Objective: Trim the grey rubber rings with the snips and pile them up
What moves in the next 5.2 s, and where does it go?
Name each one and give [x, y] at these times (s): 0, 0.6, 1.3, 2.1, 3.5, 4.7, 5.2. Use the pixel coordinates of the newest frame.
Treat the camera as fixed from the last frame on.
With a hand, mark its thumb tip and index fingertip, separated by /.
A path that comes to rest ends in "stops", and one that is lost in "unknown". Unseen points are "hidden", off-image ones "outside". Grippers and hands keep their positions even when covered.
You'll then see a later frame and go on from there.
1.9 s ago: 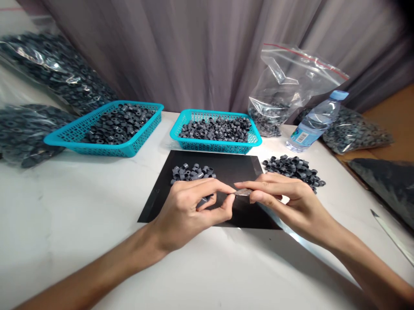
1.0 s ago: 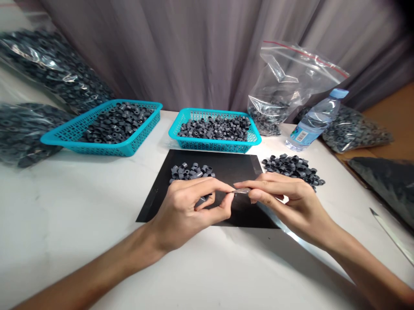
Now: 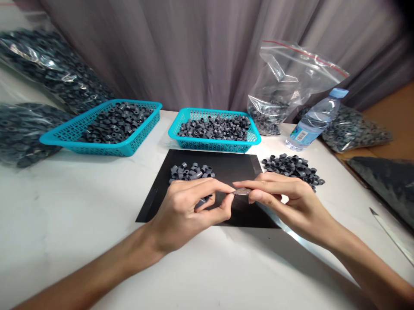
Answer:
pink-handled metal snips: [246, 192] [246, 192] [247, 191] [247, 191] [247, 191] [258, 175] [244, 174]
right hand: [252, 196]/[236, 188] [253, 195]/[236, 190] [253, 195]/[236, 189] [255, 194]/[237, 191] [252, 194]/[238, 192] [246, 174]/[242, 180] [245, 177]/[240, 175]

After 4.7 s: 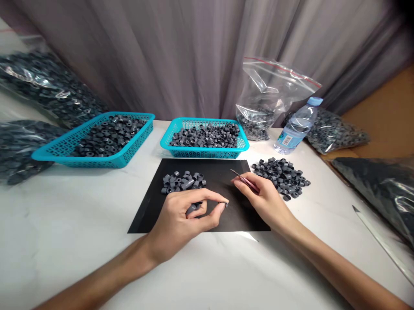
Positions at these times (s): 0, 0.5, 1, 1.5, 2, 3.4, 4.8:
pink-handled metal snips: [246, 182] [235, 180] [233, 184] stops
handful of grey rubber rings: [193, 208] [193, 208] [193, 213] [191, 214] [192, 217] hidden [181, 176]
left hand: [217, 208]/[224, 207] [219, 206]/[226, 200] [220, 207]/[228, 199] [219, 206]/[227, 195] [217, 207]/[226, 195] [187, 157]/[197, 168] [202, 173]/[200, 178]
right hand: [235, 181]/[233, 186] [235, 183]/[231, 182] [233, 186]/[229, 181] [234, 187]/[231, 181] [226, 202]/[224, 211] [288, 161]/[292, 170] [234, 186]/[232, 190]

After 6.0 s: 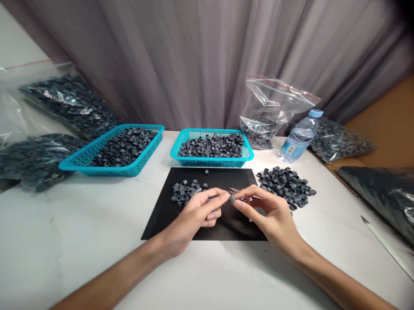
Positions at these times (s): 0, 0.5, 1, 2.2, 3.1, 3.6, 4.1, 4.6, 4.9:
handful of grey rubber rings: hidden [208, 203] [206, 203] [207, 204] [210, 211] [215, 216] [215, 215] [213, 212] [212, 211]
grey rubber ring: [232, 198] [243, 204] [242, 201] [237, 196] [234, 198] [234, 202] [233, 203] [234, 199] [229, 203]
left hand: [231, 194]/[233, 204] [236, 201]/[231, 203] [232, 205]/[230, 199] [234, 205]/[231, 199] [223, 196]/[227, 198] [227, 195]/[227, 209] [226, 194]/[232, 204] [224, 195]/[234, 199] [233, 206]/[234, 204]
right hand: [237, 203]/[234, 202] [245, 207]/[238, 203] [242, 206]/[238, 198] [242, 199]/[233, 191] [238, 204]/[238, 197] [235, 206]/[236, 206] [235, 206]/[235, 210] [237, 201]/[237, 213] [234, 202]/[234, 214]

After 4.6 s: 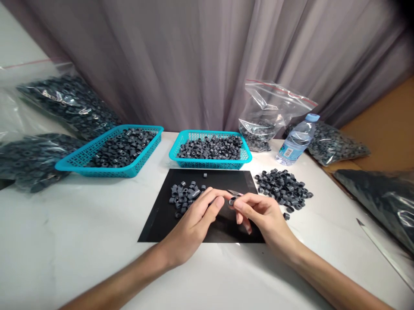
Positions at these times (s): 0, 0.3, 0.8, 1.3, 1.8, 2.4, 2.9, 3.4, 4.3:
handful of grey rubber rings: [212, 214] [211, 212] [192, 186] [175, 175] [174, 175] [172, 175] [194, 190] [196, 195] [201, 196]
left hand: [222, 197]/[232, 201] [232, 208]/[232, 206] [203, 171]/[204, 180] [183, 165]/[190, 162] [182, 174]/[176, 182] [189, 170]/[190, 177] [211, 185]/[206, 194] [218, 201]/[213, 194] [209, 203]/[213, 199]
right hand: [235, 203]/[235, 216] [232, 204]/[232, 217] [230, 203]/[224, 210] [220, 196]/[210, 190] [207, 180]/[203, 183] [213, 197]/[223, 202] [209, 197]/[211, 199] [212, 198]/[214, 199] [217, 197]/[214, 201]

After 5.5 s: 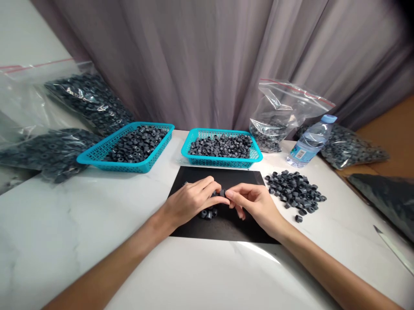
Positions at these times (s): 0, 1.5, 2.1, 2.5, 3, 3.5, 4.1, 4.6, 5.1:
handful of grey rubber rings: hidden [215, 196] [212, 203] [213, 203] [215, 205] [213, 200] [214, 200] [216, 202] [218, 199]
left hand: [227, 203]/[219, 194] [224, 177]/[224, 190] [221, 187]/[222, 197] [223, 188]/[224, 198] [225, 188]/[228, 196] [223, 185]/[223, 196] [226, 184]/[223, 198] [231, 184]/[232, 196] [225, 191]/[230, 197]
right hand: [228, 193]/[225, 199] [223, 198]/[219, 204] [228, 195]/[224, 194] [231, 192]/[220, 185] [235, 187]/[229, 184] [233, 194]/[228, 185] [233, 193]/[231, 186] [225, 202]/[224, 194] [231, 190]/[227, 185]

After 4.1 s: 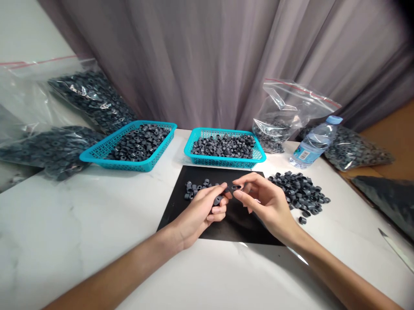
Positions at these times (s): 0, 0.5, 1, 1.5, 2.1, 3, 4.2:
handful of grey rubber rings: [218, 201] [221, 202] [222, 200] [223, 199] [224, 202] [230, 203] [233, 206]
grey rubber ring: hidden hidden hidden [232, 189] [245, 194] [248, 199] [248, 202]
left hand: [231, 185]/[227, 198] [236, 184]/[236, 196] [229, 191]/[234, 198] [232, 183]/[228, 200] [231, 190]/[236, 198] [242, 199]/[242, 195] [250, 203]/[247, 202]
right hand: [238, 193]/[236, 186] [230, 202]/[229, 194] [236, 190]/[232, 185] [236, 188]/[235, 193] [252, 198]/[250, 199] [256, 203]/[254, 203] [254, 208]/[252, 202]

